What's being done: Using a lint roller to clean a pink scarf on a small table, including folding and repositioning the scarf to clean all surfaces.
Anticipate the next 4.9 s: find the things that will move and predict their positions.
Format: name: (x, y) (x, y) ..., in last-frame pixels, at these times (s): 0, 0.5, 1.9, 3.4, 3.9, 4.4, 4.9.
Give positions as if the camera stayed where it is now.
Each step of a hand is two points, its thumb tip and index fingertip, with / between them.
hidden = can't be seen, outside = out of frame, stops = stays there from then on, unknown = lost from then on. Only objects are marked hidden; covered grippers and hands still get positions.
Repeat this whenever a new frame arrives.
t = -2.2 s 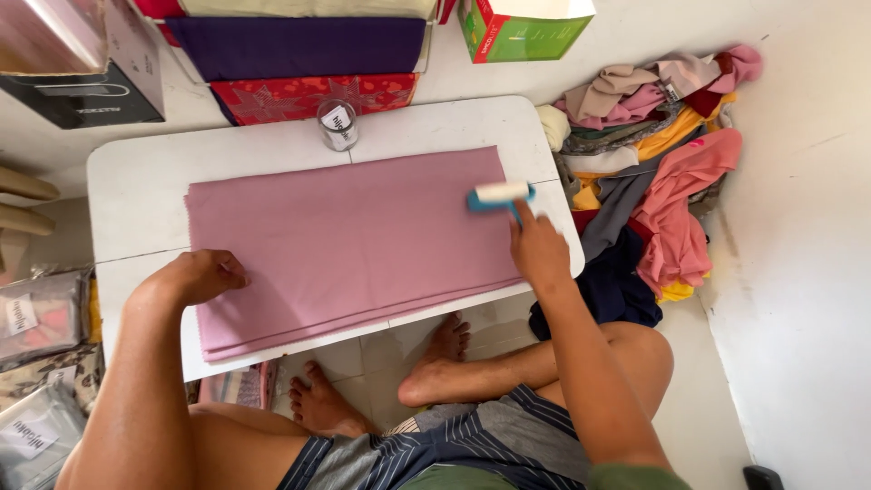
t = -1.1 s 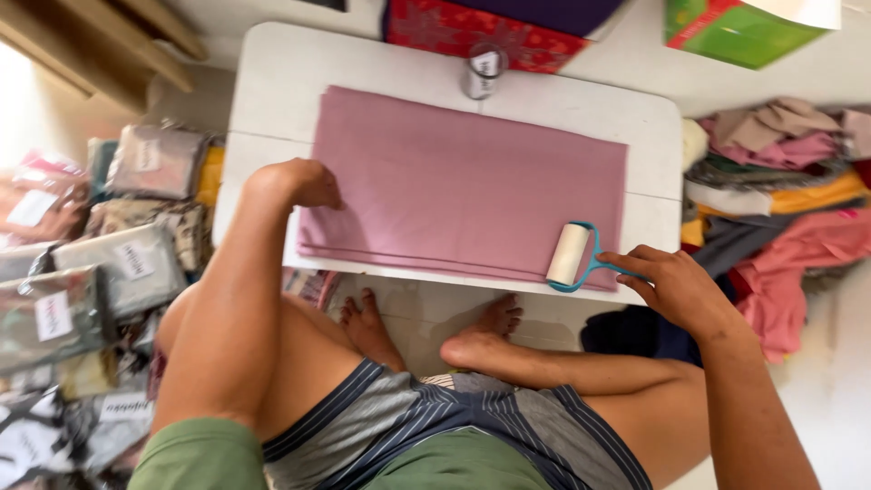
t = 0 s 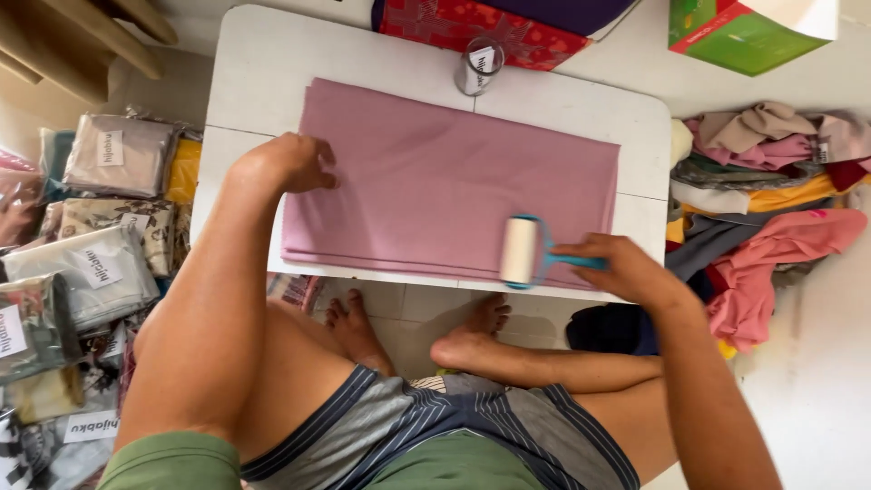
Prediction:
blue-handled lint roller: (536, 253) (571, 204) (381, 128) (578, 181) (615, 210) (574, 226) (603, 229)
left hand: (332, 187)/(326, 167) (340, 226)/(331, 214) (307, 140)/(301, 96) (375, 222)/(394, 133) (381, 225)/(400, 140) (382, 233)/(400, 144) (368, 228)/(386, 140)
right hand: (576, 273)/(552, 251) (604, 218)/(591, 197) (401, 133)/(382, 116) (610, 199)/(600, 180) (624, 242)/(641, 231) (594, 247)/(607, 239) (619, 257)/(623, 235)

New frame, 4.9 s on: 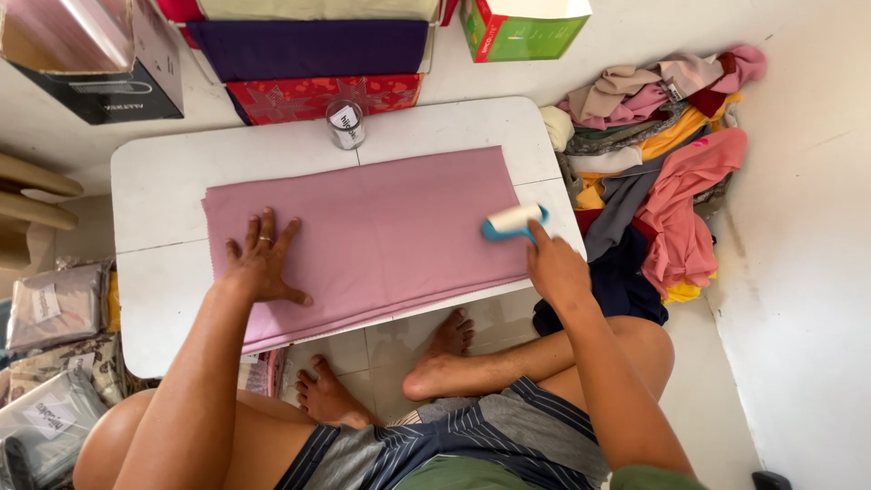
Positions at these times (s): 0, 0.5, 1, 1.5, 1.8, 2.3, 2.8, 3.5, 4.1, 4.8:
pink scarf: (370, 242) (370, 242) (370, 242) (370, 242) (378, 250) (373, 238) (388, 256) (386, 256) (385, 266) (372, 234)
blue-handled lint roller: (519, 226) (574, 130) (548, 27) (565, 32) stops
left hand: (303, 301)/(294, 218) (280, 255)/(253, 207) (290, 234)/(268, 192) (228, 210)/(243, 192) (239, 229)/(249, 185) (213, 208)/(212, 198) (238, 297)/(237, 299) (253, 338)/(248, 325) (261, 275)/(261, 253) (239, 292)/(253, 251)
right hand: (531, 247)/(530, 226) (589, 181)/(608, 136) (545, 53)/(566, 2) (488, 169)/(470, 146) (486, 173)/(475, 154) (505, 166)/(503, 156) (541, 254)/(528, 245) (538, 260)/(528, 258) (498, 221)/(489, 210) (490, 241)/(463, 206)

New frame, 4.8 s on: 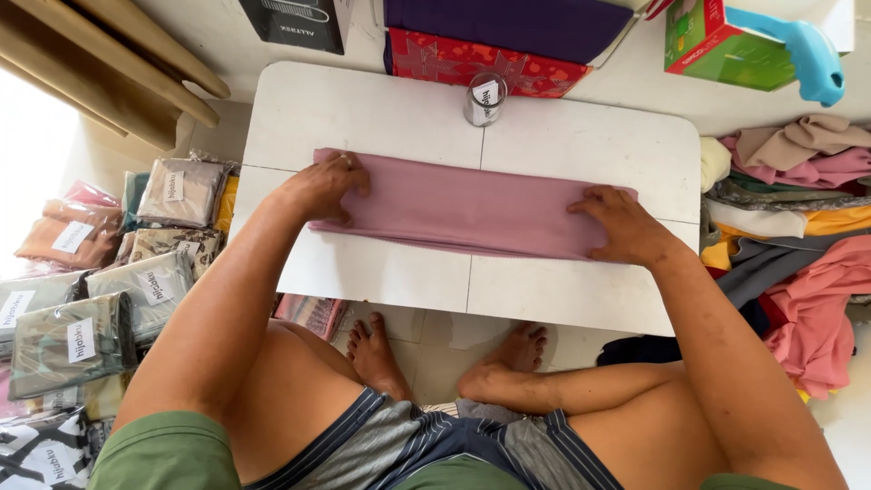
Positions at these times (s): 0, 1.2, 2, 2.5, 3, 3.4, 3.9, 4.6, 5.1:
blue-handled lint roller: (800, 46) outside (613, 196) (626, 193) (613, 193) (536, 183) (436, 175) (352, 168) (365, 167)
left hand: (339, 222)/(362, 189) (382, 194)/(372, 168) (359, 191)/(357, 165) (354, 188)/(349, 166) (348, 190)/(341, 167) (345, 198)/(339, 175) (340, 183)/(336, 163) (327, 153)/(326, 134) (331, 152)/(328, 133)
right hand: (593, 256)/(576, 211) (777, 26)/outside (649, 206)/(624, 185) (661, 202)/(637, 182) (647, 196)/(619, 182) (563, 179)/(539, 173) (456, 175)/(437, 166) (376, 170)/(359, 159) (381, 171)/(368, 158)

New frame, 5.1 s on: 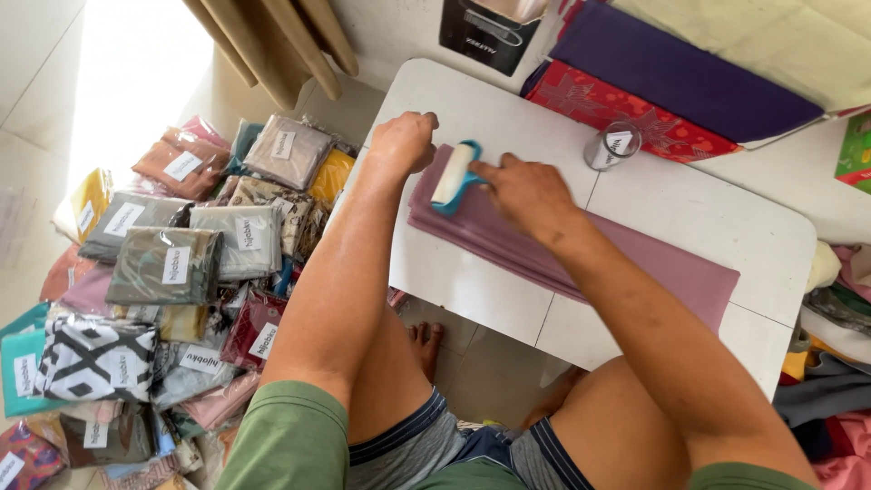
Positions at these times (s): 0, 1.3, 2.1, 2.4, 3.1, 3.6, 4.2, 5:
blue-handled lint roller: (464, 177) (674, 289) (740, 312) (734, 270) (715, 312) (742, 296) (545, 230) (455, 187)
left hand: (428, 150)/(430, 130) (422, 216)/(436, 175) (447, 187)/(457, 175) (454, 194)/(458, 177) (442, 194)/(440, 195) (424, 219)/(428, 219) (433, 167)/(430, 150) (424, 147)/(433, 137)
right hand: (485, 188)/(473, 170) (713, 316)/(695, 288) (773, 337)/(770, 317) (746, 291)/(751, 272) (759, 320)/(752, 320) (783, 317)/(775, 288) (572, 242)/(557, 224) (478, 198)/(472, 179)

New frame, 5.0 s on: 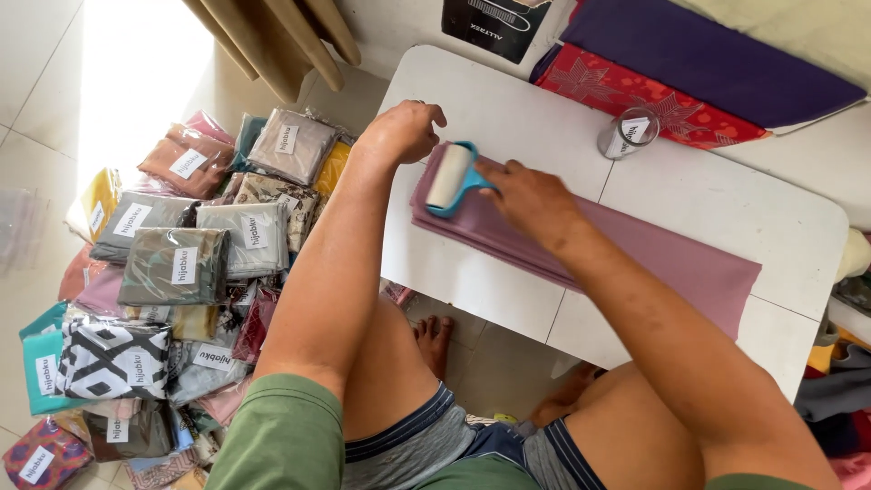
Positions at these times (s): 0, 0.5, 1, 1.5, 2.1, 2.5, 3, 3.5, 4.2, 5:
blue-handled lint roller: (463, 178) (494, 191) (691, 256) (736, 276) (679, 269) (554, 237) (445, 210) (643, 265) outside outside
left hand: (431, 138)/(440, 127) (435, 175)/(444, 161) (421, 204)/(443, 154) (420, 203)/(439, 176) (436, 235)/(453, 230) (433, 225)/(444, 219) (435, 170)/(447, 167) (435, 217)/(448, 183) (455, 187)/(449, 164) (460, 189)/(483, 147)
right hand: (486, 189)/(480, 170) (526, 204)/(510, 181) (733, 280)/(716, 254) (786, 310)/(765, 271) (723, 295)/(707, 264) (578, 251)/(564, 231) (468, 221)/(460, 198) (678, 290)/(663, 259) outside (821, 217)/(846, 197)

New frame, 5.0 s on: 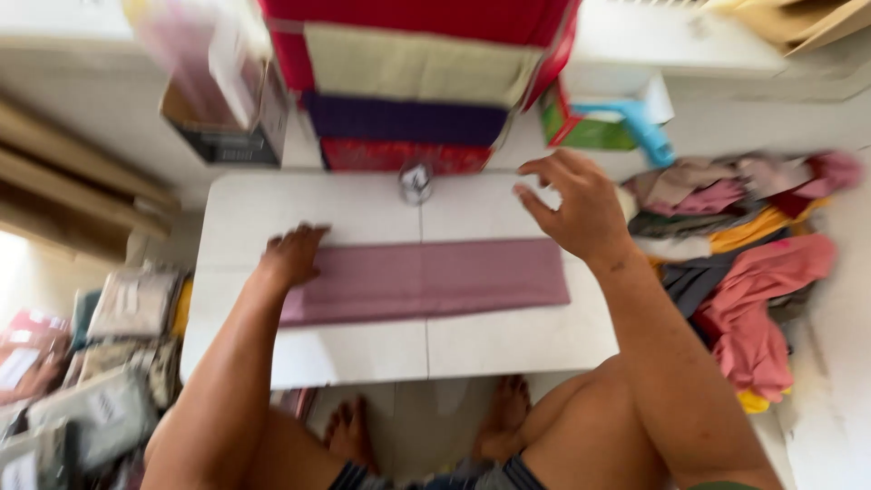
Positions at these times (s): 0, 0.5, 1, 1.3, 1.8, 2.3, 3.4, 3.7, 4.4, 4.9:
pink scarf: (422, 279) (421, 280) (425, 205) (424, 258) (418, 273) stops
blue-handled lint roller: (630, 122) (630, 122) (630, 122) (630, 122) (630, 122) (630, 122) (449, 232) (472, 253) (560, 250) (522, 260)
left hand: (316, 271)/(322, 230) (304, 287)/(311, 258) (289, 223)/(288, 214) (305, 282)/(319, 282) (315, 289)/(322, 264) (308, 304)/(318, 259) (308, 291)/(317, 278) (306, 300)/(311, 282) (303, 298)/(310, 278) (302, 294)/(306, 288)
right hand: (517, 190)/(520, 172) (547, 269)/(540, 256) (577, 218)/(569, 204) (563, 283)/(549, 273) (533, 281)/(521, 254) (539, 297)/(515, 252) (479, 241)/(463, 219) (505, 257)/(480, 241) (592, 256)/(571, 239) (550, 267)/(532, 249)

